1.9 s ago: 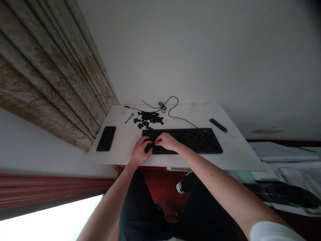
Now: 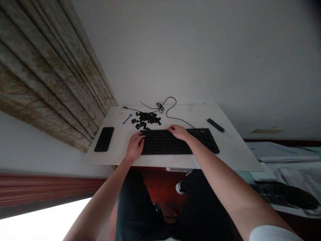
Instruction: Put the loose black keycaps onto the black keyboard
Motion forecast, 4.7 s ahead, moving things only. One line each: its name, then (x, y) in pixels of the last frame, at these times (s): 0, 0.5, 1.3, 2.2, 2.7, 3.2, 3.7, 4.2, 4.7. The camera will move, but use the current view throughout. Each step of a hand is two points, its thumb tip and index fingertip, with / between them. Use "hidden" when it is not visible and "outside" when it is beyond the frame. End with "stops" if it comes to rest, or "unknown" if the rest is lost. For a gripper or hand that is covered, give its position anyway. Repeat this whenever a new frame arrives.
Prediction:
black keycap: hidden (138, 126) (140, 126) (165, 137) (173, 143) (175, 144) (176, 144) (180, 144) (184, 146)
left hand: (142, 140)/(145, 136) (139, 129)/(140, 127) (138, 124)/(139, 124) (164, 140)/(162, 139) (174, 146)/(171, 141) (175, 146)/(173, 142) (177, 148)/(176, 142) (181, 149)/(183, 143) (185, 150)/(186, 146)
right hand: (168, 129)/(169, 131) (168, 127)/(170, 131) (168, 129)/(169, 132) (166, 140)/(164, 138) (176, 145)/(172, 143) (176, 148)/(173, 142) (177, 146)/(174, 143) (182, 147)/(176, 139) (184, 147)/(180, 143)

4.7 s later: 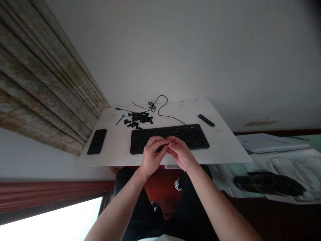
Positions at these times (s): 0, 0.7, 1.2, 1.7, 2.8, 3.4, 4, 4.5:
black keycap: (168, 143) (168, 143) (182, 144) (182, 144) (182, 144) (182, 145) hidden hidden
left hand: (169, 147)/(169, 143) (166, 146)/(165, 141) (162, 148)/(166, 145) (141, 145)/(141, 141) (141, 145)/(142, 141) (142, 145)/(142, 141) (137, 142)/(138, 138) (132, 129)/(137, 126)
right hand: (168, 144)/(166, 141) (168, 147)/(167, 143) (180, 145)/(180, 145) (181, 145)/(181, 146) (180, 145)/(181, 147) (181, 146)/(186, 144) (181, 133)/(188, 136) (171, 140)/(179, 143)

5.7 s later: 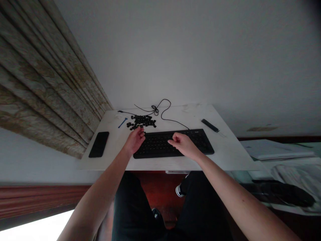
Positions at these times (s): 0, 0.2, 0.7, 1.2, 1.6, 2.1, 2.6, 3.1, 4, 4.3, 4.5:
black keycap: (142, 131) (148, 134) (162, 144) (166, 146) (154, 141) stops
left hand: (140, 127)/(141, 130) (148, 133)/(149, 136) (162, 145)/(162, 151) (149, 150)/(150, 144) (152, 151)/(152, 144) (151, 151)/(152, 145) (151, 152)/(153, 150) stops
right hand: (168, 141)/(176, 144) (161, 139)/(164, 138) (161, 148)/(156, 146) (164, 147)/(166, 147) (153, 142)/(154, 142) stops

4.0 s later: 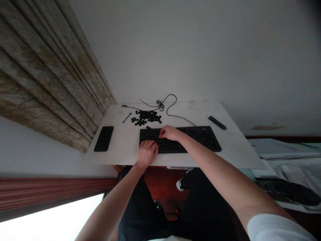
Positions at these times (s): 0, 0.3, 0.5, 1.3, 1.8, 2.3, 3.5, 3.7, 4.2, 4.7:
left hand: (157, 147)/(158, 146) (157, 147)/(158, 147) (157, 147)/(158, 147) (157, 147)/(158, 147) (157, 148)/(158, 147) (157, 148)/(158, 147) (157, 148)/(158, 148) (157, 144)/(158, 143) (160, 124)/(163, 123) (163, 118)/(166, 118)
right hand: (159, 138)/(160, 138) (159, 138)/(160, 138) (159, 138)/(160, 138) (159, 138)/(160, 138) (159, 138)/(160, 138) (159, 138)/(160, 137) (172, 126)/(174, 127) (176, 126)/(178, 129) stops

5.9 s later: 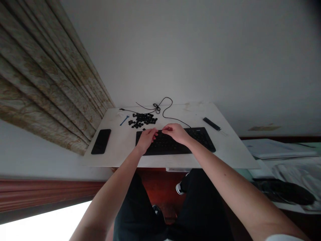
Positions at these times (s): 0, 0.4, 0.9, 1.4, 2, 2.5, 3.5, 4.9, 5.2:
black keycap: (161, 131) (168, 126) (170, 126) (168, 137) (165, 144) (166, 145) hidden hidden hidden
black keycap: hidden hidden hidden hidden hidden hidden (153, 124) (180, 131) (178, 139)
left hand: (155, 129)/(158, 133) (139, 131)/(146, 130) (151, 128)/(149, 131) (148, 129)/(148, 132) (145, 127)/(146, 129) (144, 128)/(146, 129) (153, 124)/(153, 122) (163, 145)/(166, 144) (165, 148)/(168, 145)
right hand: (162, 131)/(161, 133) (168, 126)/(167, 127) (169, 126)/(168, 127) (168, 139)/(166, 139) (166, 146)/(164, 146) (166, 146)/(166, 145) (167, 129)/(171, 130) (179, 132)/(177, 133) (178, 139)/(177, 141)

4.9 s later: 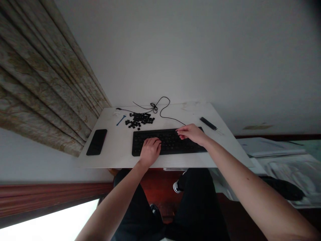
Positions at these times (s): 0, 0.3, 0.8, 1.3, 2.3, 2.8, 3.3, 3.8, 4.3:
black keycap: (177, 131) (176, 139) (175, 141) (174, 140) (174, 141) hidden hidden hidden hidden
left hand: (160, 146)/(163, 144) (163, 148)/(165, 145) (162, 148)/(163, 144) (162, 147)/(163, 145) (162, 148)/(163, 145) (162, 148)/(163, 145) (160, 147)/(162, 144) (134, 129)/(138, 127) (140, 129)/(141, 129)
right hand: (177, 132)/(174, 133) (175, 140)/(175, 141) (175, 141)/(175, 142) (173, 141)/(174, 141) (173, 142)/(178, 138) (172, 128)/(177, 131) (174, 141)/(171, 131) (173, 141)/(171, 130) (172, 132)/(173, 130)

